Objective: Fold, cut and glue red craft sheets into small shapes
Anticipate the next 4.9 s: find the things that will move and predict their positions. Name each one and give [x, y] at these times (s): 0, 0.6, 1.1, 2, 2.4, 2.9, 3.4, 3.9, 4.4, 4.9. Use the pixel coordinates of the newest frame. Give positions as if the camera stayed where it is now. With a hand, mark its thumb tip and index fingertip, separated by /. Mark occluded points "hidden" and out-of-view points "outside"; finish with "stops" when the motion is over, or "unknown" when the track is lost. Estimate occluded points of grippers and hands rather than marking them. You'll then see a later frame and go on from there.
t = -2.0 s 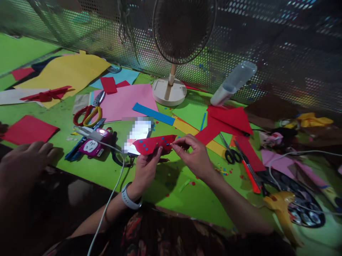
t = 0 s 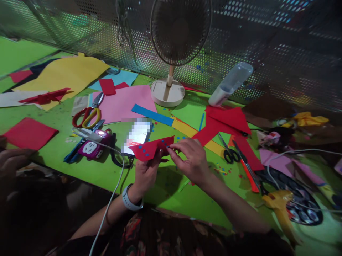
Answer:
folded red piece with blue dots: [152, 149] [152, 149] [153, 147] [155, 147] [155, 146] [155, 146] [157, 145] [166, 153] [185, 155] [190, 151]
left hand: [163, 155]/[164, 149] [163, 155]/[163, 148] [162, 154]/[163, 147] [161, 154]/[162, 146] [161, 153]/[162, 146] [160, 153]/[162, 145] [162, 152]/[162, 144] [176, 159]/[171, 147] [181, 146]/[185, 148] [187, 145]/[189, 147]
right hand: [170, 150]/[169, 148] [172, 149]/[171, 150] [175, 143]/[176, 141] [171, 146]/[172, 137] [172, 146]/[172, 139] [172, 147]/[173, 139] [175, 142]/[174, 135] [185, 154]/[183, 147] [206, 155]/[201, 151] [197, 151]/[200, 151]

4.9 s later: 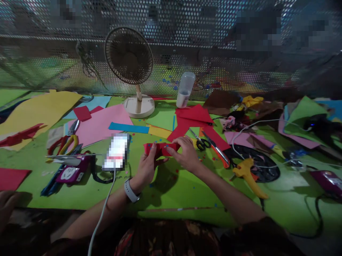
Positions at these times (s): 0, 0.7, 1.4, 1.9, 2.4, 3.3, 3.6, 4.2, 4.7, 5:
folded red piece with blue dots: [161, 149] [162, 150] [163, 150] [159, 150] [158, 145] [156, 149] [156, 148] [163, 144] stops
left hand: [156, 144]/[161, 146] [156, 146]/[158, 148] [167, 156]/[167, 150] [166, 155]/[166, 149] [162, 151]/[161, 146] [163, 152]/[163, 147] [164, 152]/[164, 147] [160, 150]/[157, 143] [152, 142]/[153, 134] [152, 143]/[157, 141]
right hand: [166, 147]/[171, 147] [178, 138]/[180, 142] [176, 139]/[176, 145] [169, 146]/[171, 144] [180, 136]/[177, 136] [171, 147]/[171, 136] [170, 147]/[168, 140] [175, 143]/[173, 142] [178, 140]/[177, 140] [176, 142]/[175, 141]

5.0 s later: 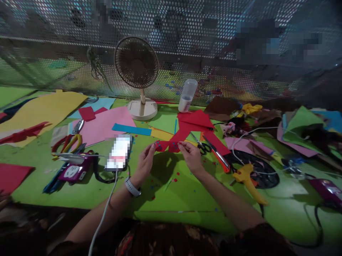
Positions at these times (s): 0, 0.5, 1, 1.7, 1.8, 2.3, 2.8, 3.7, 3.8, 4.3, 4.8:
folded red piece with blue dots: [168, 146] [167, 151] [167, 151] [169, 144] [169, 143] [175, 134] [166, 123] [167, 115] [168, 116] [189, 120] [192, 118]
wide red strip: [182, 133] [182, 133] [182, 133] [182, 133] [182, 133] [182, 133] [182, 133] [182, 133] [182, 133] [181, 135] [188, 130]
left hand: [155, 145]/[160, 144] [157, 146]/[160, 149] [155, 146]/[158, 151] [155, 145]/[156, 141] [155, 145]/[155, 140] [157, 159]/[158, 153] [155, 158]/[159, 155] [158, 159]/[160, 155] [159, 160]/[162, 158] [157, 161]/[160, 154] [159, 161]/[162, 159]
right hand: [178, 145]/[177, 144] [177, 148]/[176, 148] [177, 148]/[176, 148] [180, 145]/[180, 135] [182, 143]/[181, 135] [187, 134]/[191, 127] [175, 123]/[179, 115] [175, 117]/[175, 111] [177, 118]/[175, 113] [203, 120]/[202, 117] [200, 118]/[200, 111]

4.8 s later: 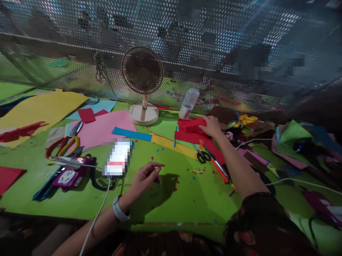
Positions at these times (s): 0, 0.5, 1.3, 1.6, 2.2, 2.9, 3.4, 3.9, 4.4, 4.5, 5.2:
folded red piece with blue dots: [192, 126] [161, 147] [152, 160] [158, 152] [169, 117] stops
red sheet folded into a triangle: [197, 126] [197, 126] [197, 126] [197, 126] [197, 126] [197, 120] [170, 161] [168, 152] [168, 153] [168, 150] [162, 155]
left hand: [160, 169]/[163, 166] [155, 164]/[156, 158] [153, 165]/[155, 168] [150, 161]/[153, 156] [153, 164]/[156, 161] [146, 157]/[147, 153] [139, 152]/[149, 149] [153, 159]/[149, 147] [140, 151]/[143, 147] [138, 149]/[148, 150] [156, 159]/[154, 151]
right hand: [200, 126]/[200, 119] [173, 147]/[171, 148] [175, 170]/[171, 161] [172, 158]/[174, 162] [177, 130]/[176, 130] [210, 123]/[209, 122] [190, 169]/[183, 167] [187, 156]/[188, 150] [182, 161]/[184, 160] [181, 160]/[183, 160] [177, 165]/[176, 154]

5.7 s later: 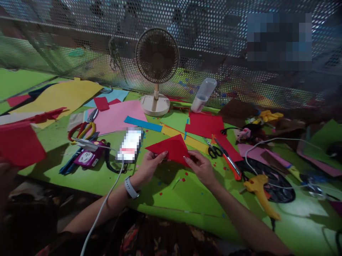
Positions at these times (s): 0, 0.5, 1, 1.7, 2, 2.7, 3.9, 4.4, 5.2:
red sheet folded into a triangle: [172, 149] [179, 153] [179, 153] [180, 156] [178, 155] [175, 158] [177, 156] [176, 158] [179, 157]
left hand: [167, 153]/[168, 152] [163, 154]/[160, 146] [161, 153]/[157, 142] [168, 160]/[163, 158] [163, 154]/[169, 159] [158, 161]/[166, 149] [171, 167]/[185, 161] [174, 169]/[184, 164] [171, 170]/[185, 164]
right hand: [185, 159]/[184, 152] [192, 159]/[194, 147] [191, 159]/[192, 146] [193, 159]/[192, 149] [192, 166]/[189, 163] [192, 162]/[188, 161] [194, 157]/[193, 156] [187, 171]/[178, 166] [188, 173]/[181, 166]

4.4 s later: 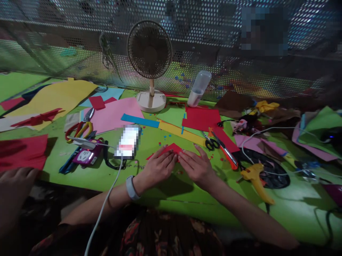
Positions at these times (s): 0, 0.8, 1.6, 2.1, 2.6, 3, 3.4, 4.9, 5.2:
left hand: [171, 163]/[181, 157] [168, 163]/[181, 157] [170, 164]/[181, 156] [164, 159]/[176, 151] [164, 150]/[164, 145] [163, 152]/[163, 141] [159, 157]/[166, 156] [163, 163]/[168, 161] [161, 163]/[168, 159]
right hand: [184, 163]/[175, 160] [185, 165]/[177, 159] [187, 159]/[183, 155] [194, 161]/[186, 156] [197, 162]/[186, 156] [192, 162]/[189, 150] [195, 158]/[187, 156] [189, 162]/[183, 160] [190, 163]/[182, 159]

